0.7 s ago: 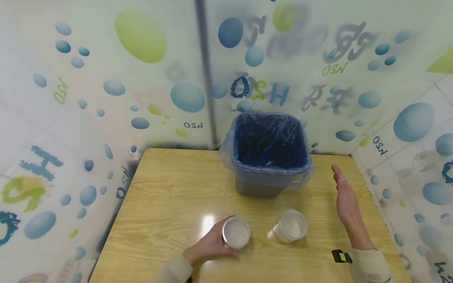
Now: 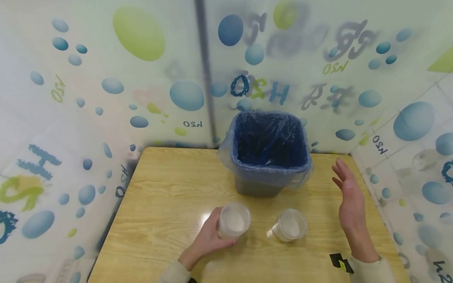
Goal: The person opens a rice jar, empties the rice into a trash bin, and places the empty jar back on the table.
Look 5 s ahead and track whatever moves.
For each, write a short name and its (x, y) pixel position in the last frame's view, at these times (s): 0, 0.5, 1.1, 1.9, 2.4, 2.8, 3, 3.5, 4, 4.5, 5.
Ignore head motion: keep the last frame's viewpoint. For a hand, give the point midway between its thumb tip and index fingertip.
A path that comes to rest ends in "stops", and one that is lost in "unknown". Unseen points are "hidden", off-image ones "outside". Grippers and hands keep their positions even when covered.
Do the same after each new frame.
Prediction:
clear plastic rice jar: (232, 222) (238, 219) (242, 212) (240, 212) (240, 214) (241, 215) (241, 215) (241, 217) (241, 219) (243, 208) (243, 208)
clear plastic jar lid: (235, 218) (244, 215) (250, 206) (248, 208) (249, 210) (249, 212) (249, 212) (249, 215) (249, 217) (252, 205) (250, 204)
left hand: (230, 225) (235, 223) (238, 214) (237, 213) (239, 214) (240, 217) (241, 217) (242, 218) (244, 221) (243, 208) (241, 208)
right hand: (339, 169) (301, 183) (250, 199) (233, 203) (234, 209) (234, 213) (234, 214) (236, 217) (237, 222) (240, 194) (237, 198)

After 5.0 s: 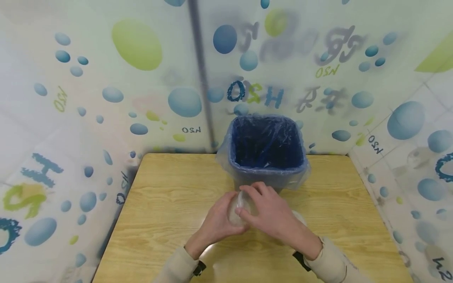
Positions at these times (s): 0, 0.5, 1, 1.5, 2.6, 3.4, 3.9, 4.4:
clear plastic rice jar: (241, 209) (238, 211) (237, 212) (237, 215) (237, 220) (239, 206) (239, 214) (240, 218)
clear plastic jar lid: (248, 205) (246, 206) (246, 207) (248, 211) (248, 216) (246, 201) (246, 209) (247, 213)
left hand: (240, 210) (236, 215) (237, 212) (237, 216) (239, 220) (240, 206) (242, 214) (242, 216)
right hand: (235, 199) (234, 200) (233, 200) (235, 206) (235, 214) (233, 193) (230, 204) (233, 211)

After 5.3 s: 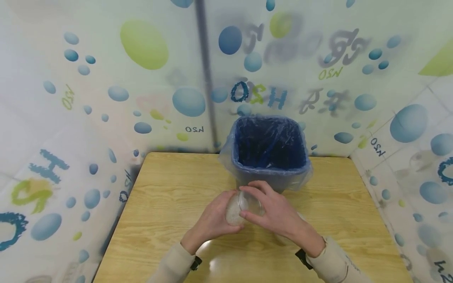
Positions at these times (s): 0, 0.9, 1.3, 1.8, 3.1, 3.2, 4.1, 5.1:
right hand: (236, 201) (238, 211) (241, 214) (240, 200) (242, 208) (242, 208) (242, 201) (245, 209)

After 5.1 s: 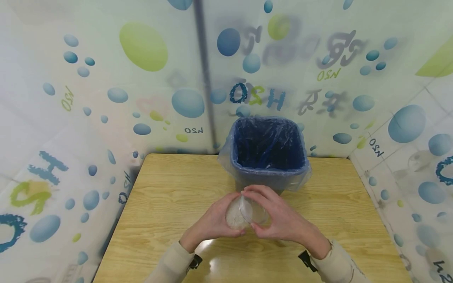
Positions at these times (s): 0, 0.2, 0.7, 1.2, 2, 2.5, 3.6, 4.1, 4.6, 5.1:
right hand: (244, 210) (244, 210) (245, 201) (244, 204) (245, 210) (245, 200) (243, 206) (243, 205) (245, 199) (244, 204)

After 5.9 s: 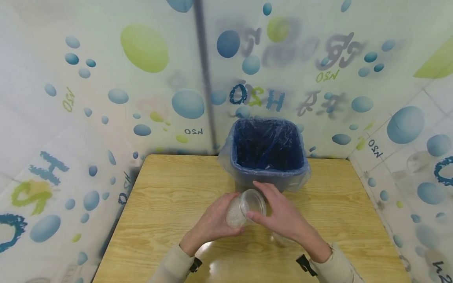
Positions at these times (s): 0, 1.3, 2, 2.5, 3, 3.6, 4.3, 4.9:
clear plastic rice jar: (242, 210) (242, 210) (242, 210) (242, 210) (242, 207) (241, 210) (238, 200) (229, 173)
clear plastic jar lid: (253, 204) (255, 205) (255, 206) (254, 206) (255, 203) (255, 207) (269, 195) (293, 195)
left hand: (239, 212) (239, 212) (239, 212) (238, 212) (238, 209) (237, 212) (234, 201) (223, 175)
right hand: (246, 197) (246, 199) (244, 203) (244, 202) (245, 198) (243, 207) (262, 193) (287, 191)

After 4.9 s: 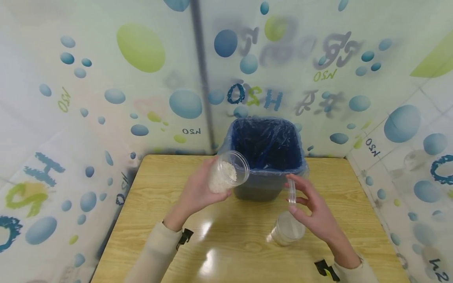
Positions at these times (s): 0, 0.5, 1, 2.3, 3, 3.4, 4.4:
clear plastic rice jar: (227, 173) (226, 150) (224, 141) (227, 137) (227, 137) (229, 138) (231, 139)
clear plastic jar lid: (292, 194) (293, 195) (289, 195) (287, 197) (284, 199) stops
left hand: (222, 175) (219, 151) (217, 143) (219, 138) stops
right hand: (285, 190) (287, 192) (284, 193) (280, 195) (278, 197) stops

